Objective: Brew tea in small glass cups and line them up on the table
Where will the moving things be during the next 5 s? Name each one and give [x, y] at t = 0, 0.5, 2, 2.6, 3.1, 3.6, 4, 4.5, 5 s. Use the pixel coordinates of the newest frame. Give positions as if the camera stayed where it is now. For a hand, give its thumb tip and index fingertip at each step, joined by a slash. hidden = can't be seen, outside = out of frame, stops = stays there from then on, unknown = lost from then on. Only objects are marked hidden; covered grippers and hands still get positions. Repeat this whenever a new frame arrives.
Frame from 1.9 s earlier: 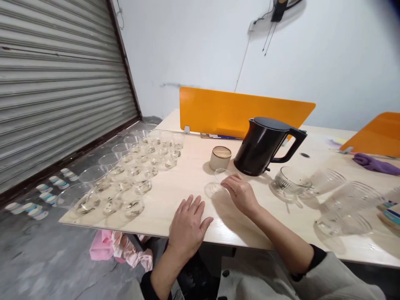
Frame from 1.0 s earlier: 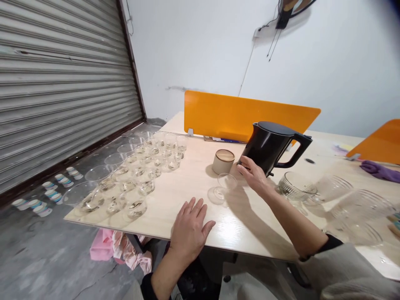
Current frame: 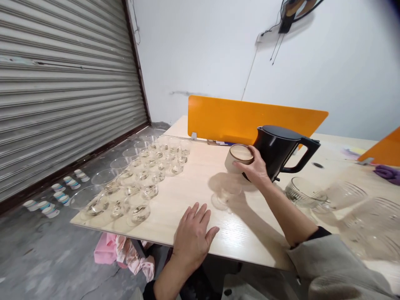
beige ceramic tea canister: [238, 161] [249, 219] [235, 220] stops
round wooden lid: [241, 152] [256, 209] [259, 208] [277, 218] stops
long gold spoon: [308, 216] [308, 216] [308, 216] [305, 209] [303, 205] [283, 213] [257, 223] [259, 219] [264, 208]
left hand: [216, 226]/[211, 212] [222, 231]/[217, 208] [240, 242]/[227, 202] stops
right hand: [234, 161]/[247, 146] [249, 225]/[259, 192] [251, 210]/[253, 186] [283, 218]/[294, 206] [312, 194]/[309, 197] unknown

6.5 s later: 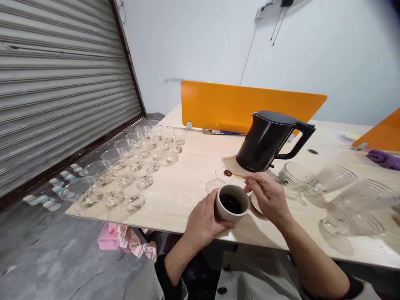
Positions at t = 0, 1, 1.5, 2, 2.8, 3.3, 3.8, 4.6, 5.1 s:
beige ceramic tea canister: [231, 205] [230, 206] [230, 206] [230, 205] [226, 206] [222, 209] [230, 206] [217, 151] [218, 152]
round wooden lid: [256, 205] [256, 205] [256, 205] [256, 205] [237, 200] [226, 201] [238, 201] [220, 142] [220, 144]
long gold spoon: [242, 177] [289, 168] [304, 186] [302, 191] [297, 199] stops
left hand: [234, 226]/[220, 189] [232, 224]/[220, 190] [233, 224]/[220, 190] [235, 225]/[220, 190] [234, 229]/[220, 191] [236, 224]/[220, 191] [235, 230]/[221, 190] [214, 208]/[213, 197] [214, 208]/[213, 197]
right hand: [254, 178]/[248, 177] [307, 173]/[301, 172] [314, 178]/[309, 180] [282, 201]/[292, 192] [230, 204]/[231, 178] [221, 208]/[220, 185] [231, 209]/[230, 182] [214, 146]/[216, 135] [219, 147]/[221, 136]

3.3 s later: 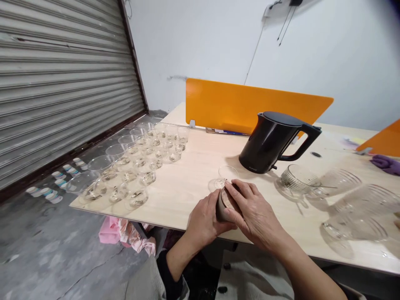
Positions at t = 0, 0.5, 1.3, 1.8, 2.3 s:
beige ceramic tea canister: [224, 208] [233, 205] [221, 150] stops
round wooden lid: [230, 199] [242, 199] [224, 141] stops
left hand: [238, 223]/[223, 189] [237, 228]/[224, 189] [217, 207]/[215, 195] [217, 206]/[215, 196] [216, 206]/[215, 192]
right hand: [224, 207]/[223, 184] [234, 208]/[234, 181] [217, 145]/[219, 134] [222, 146]/[225, 135] [243, 168]/[231, 167]

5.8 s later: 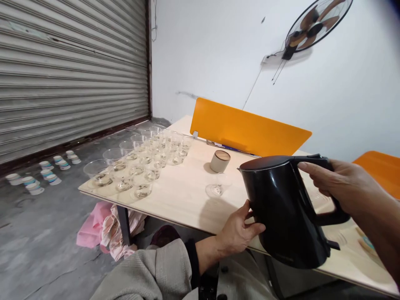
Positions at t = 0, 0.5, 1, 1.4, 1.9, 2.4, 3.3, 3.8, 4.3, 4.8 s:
black electric kettle: [283, 209] [282, 210] [278, 207] [276, 205] [276, 205] [276, 203] [257, 163] [258, 160] stops
left hand: [271, 227]/[263, 200] [271, 228]/[264, 202] [270, 228]/[263, 202] [267, 227]/[260, 201] [265, 223]/[258, 197] [263, 220]/[257, 197] [221, 210]/[217, 188] [220, 208]/[216, 190] [216, 196]/[210, 181] [220, 194]/[214, 175]
right hand: [299, 163]/[320, 180] [285, 160]/[304, 174] [275, 159]/[296, 169] [271, 157]/[290, 166] [285, 159]/[304, 171] unknown

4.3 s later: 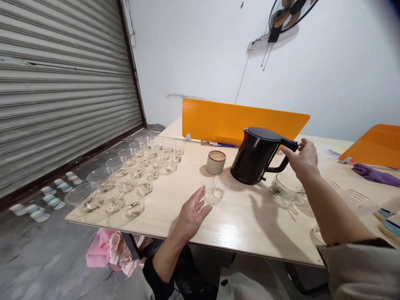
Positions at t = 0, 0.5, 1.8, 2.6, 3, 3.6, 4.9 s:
small clear cup: [219, 187] [216, 187] [212, 194] [211, 198] stops
left hand: [211, 204]/[205, 186] [217, 200]/[210, 179] [210, 199]/[208, 185] [206, 198]/[207, 186] [205, 198]/[206, 186] [197, 196]/[199, 183] [204, 202]/[202, 190]
right hand: [282, 148]/[295, 141] [220, 190]/[219, 181] [220, 199]/[214, 189] [221, 203]/[212, 192] [221, 202]/[213, 193] [230, 193]/[229, 181] [222, 203]/[227, 191]

